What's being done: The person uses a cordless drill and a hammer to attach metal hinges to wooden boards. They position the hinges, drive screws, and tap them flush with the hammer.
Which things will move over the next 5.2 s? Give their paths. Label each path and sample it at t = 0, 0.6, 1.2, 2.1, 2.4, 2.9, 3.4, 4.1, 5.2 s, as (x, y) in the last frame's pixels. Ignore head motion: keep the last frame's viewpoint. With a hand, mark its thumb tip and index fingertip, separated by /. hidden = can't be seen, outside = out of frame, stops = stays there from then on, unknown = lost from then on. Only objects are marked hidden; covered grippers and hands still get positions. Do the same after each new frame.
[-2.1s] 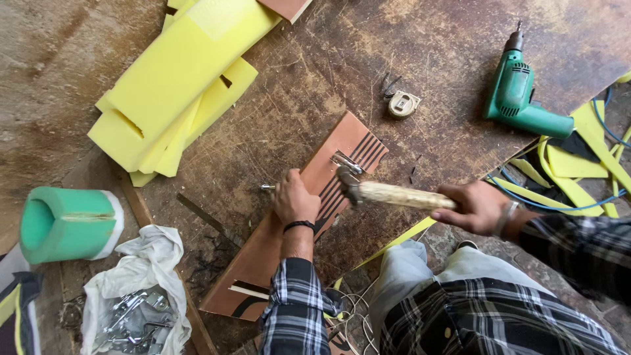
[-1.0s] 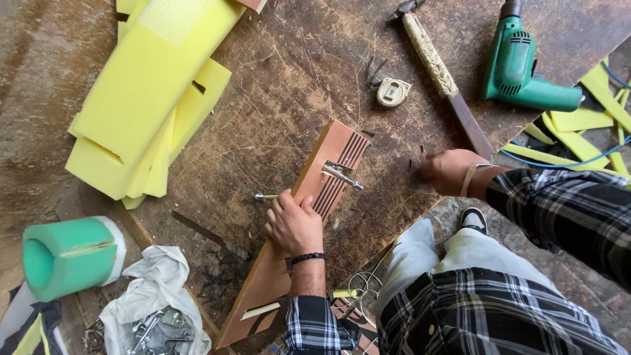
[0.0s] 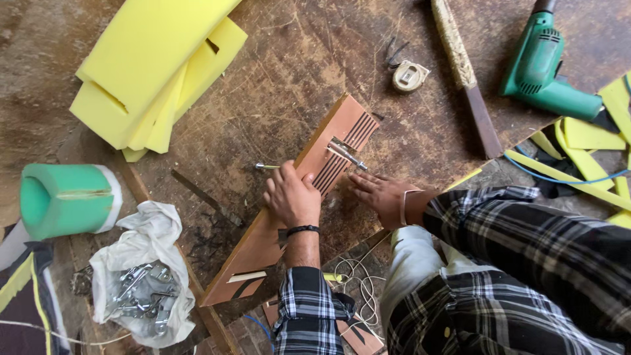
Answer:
slotted reddish-brown plywood board: (289, 207) (345, 229) (380, 202) (418, 192) (397, 201) (399, 199) (396, 209) (407, 200) (392, 208)
chrome hinge with lever arm: (267, 167) (267, 167) (267, 167) (303, 183) (309, 203) (300, 235) (303, 263) (311, 239) (315, 252)
left hand: (311, 174)/(290, 164) (374, 213)/(377, 208) (445, 211)/(435, 191) (334, 232)/(318, 221) (303, 221)/(291, 197) (324, 239)/(320, 236) (285, 254)/(283, 242) (335, 250)/(317, 212) (342, 241)/(324, 206)
right hand: (376, 223)/(342, 191) (502, 142)/(478, 131) (458, 159)/(450, 152) (329, 188)/(308, 161) (329, 184)/(330, 179) (318, 214)/(331, 199) (345, 215)/(333, 242) (334, 225)/(356, 200) (370, 233)/(363, 221)

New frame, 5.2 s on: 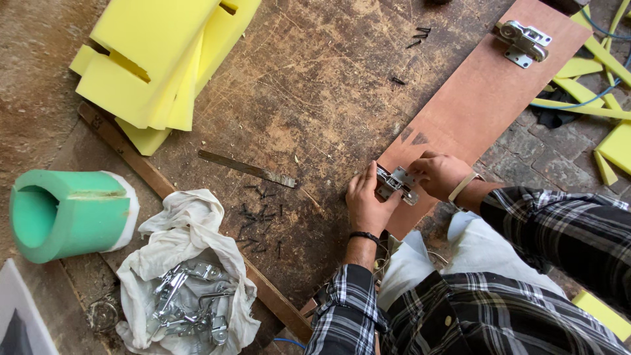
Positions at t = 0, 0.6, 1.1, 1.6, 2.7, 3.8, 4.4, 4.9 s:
small cream tape measure: outside outside outside outside (441, 193) (443, 212) (447, 229) (457, 224)
left hand: (399, 193)/(371, 161) (376, 172)/(359, 153) (415, 102)/(409, 88) (433, 76)/(425, 68) (408, 181)/(400, 190) (414, 199)/(404, 186) (388, 190)/(379, 176) (382, 192)/(359, 162)
right hand: (423, 181)/(411, 172) (428, 169)/(420, 157) (478, 100)/(475, 86) (443, 40)/outside (410, 201)/(400, 183) (412, 210)/(413, 190) (418, 212)/(410, 216) (431, 207)/(430, 221)

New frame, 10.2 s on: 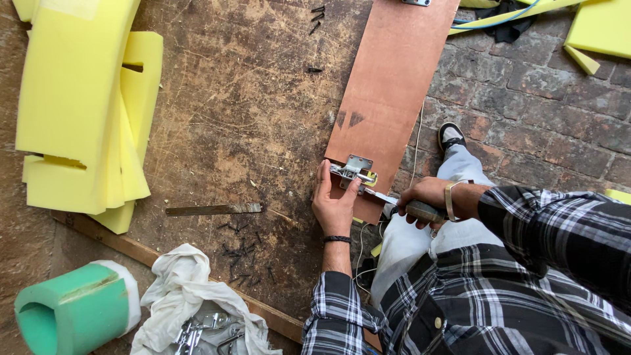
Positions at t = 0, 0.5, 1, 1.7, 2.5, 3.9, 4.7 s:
small cream tape measure: (423, 211) (423, 211) (436, 188) (434, 185) (434, 185) (425, 212) (375, 122)
left hand: (357, 180)/(326, 159) (358, 180)/(327, 159) (358, 180)/(327, 159) (359, 180)/(327, 160) (359, 180)/(328, 160) (360, 179)/(327, 159) (354, 106)/(380, 98)
right hand: (401, 202)/(403, 214) (401, 201)/(404, 214) (413, 178)/(415, 192) (411, 177)/(413, 190) (411, 176)/(414, 190) (402, 203)/(405, 217) (353, 92)/(357, 80)

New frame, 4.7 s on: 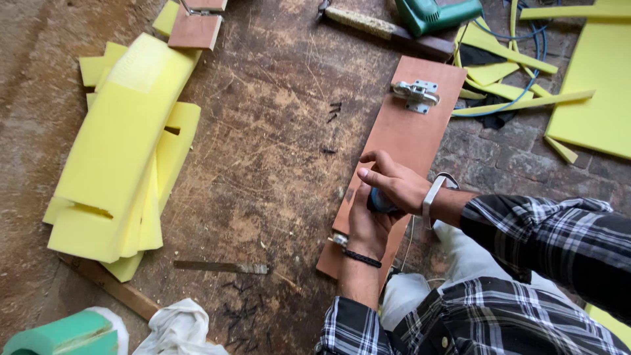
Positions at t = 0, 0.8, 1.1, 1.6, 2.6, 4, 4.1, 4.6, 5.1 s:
chrome hinge with lever arm: (341, 240) (341, 240) (341, 240) (341, 240) (341, 240) (363, 244) stops
small cream tape measure: (380, 200) (289, 152) stops
green electric drill: (426, 14) (427, 8) outside (441, 178) (438, 250) (407, 245) (402, 251) (386, 252) (388, 244)
small black screw: (328, 151) (332, 172) (333, 179) (343, 179) (360, 226) (369, 242) (367, 243) (366, 247) hidden
left hand: (361, 183)/(384, 176) (328, 178)/(316, 165) (331, 187)/(328, 183) (330, 185)/(337, 183) (352, 221)/(362, 224) (377, 234)/(354, 214) (377, 234)/(355, 213) (381, 234)/(361, 216) (387, 233)/(366, 217)
right hand: (362, 174)/(365, 160) (440, 71)/(449, 35) (442, 42)/(454, 19) (484, 214)/(474, 195) (510, 265)/(505, 242) (468, 245)/(484, 232) (459, 245)/(479, 231) (453, 241)/(467, 222) (456, 234)/(465, 211)

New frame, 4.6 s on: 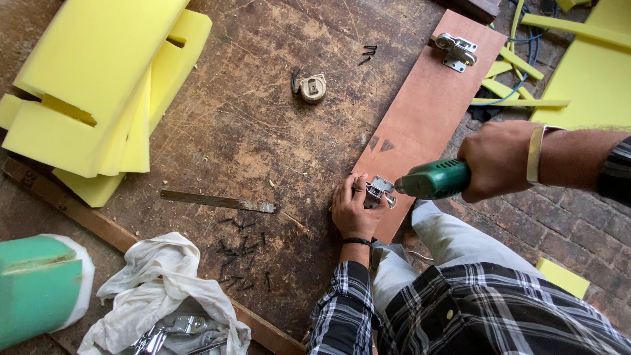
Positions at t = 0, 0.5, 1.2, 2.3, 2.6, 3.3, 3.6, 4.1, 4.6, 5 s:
green electric drill: (437, 179) (436, 178) (435, 171) (433, 116) (457, 102) (442, 159) (444, 175) (430, 180) (424, 185) (419, 186)
small black screw: (365, 61) (365, 61) (365, 61) (360, 66) (368, 88) (375, 196) (381, 209) hidden hidden hidden
left hand: (381, 194)/(365, 174) (387, 193)/(370, 175) (383, 194)/(367, 173) (355, 90)/(343, 80) (354, 108)/(350, 106) (359, 193)/(360, 187) (367, 203)/(367, 196) (351, 195)/(347, 180) (371, 184)/(354, 169) (372, 184)/(354, 169)
right hand: (471, 195)/(483, 180) (471, 190)/(480, 171) (469, 184)/(487, 173) (465, 126)/(471, 118) (496, 116)/(505, 119) (479, 185)/(483, 179) (479, 201)/(483, 197) (461, 199)/(490, 201) (452, 205)/(478, 207) (447, 205)/(475, 206)

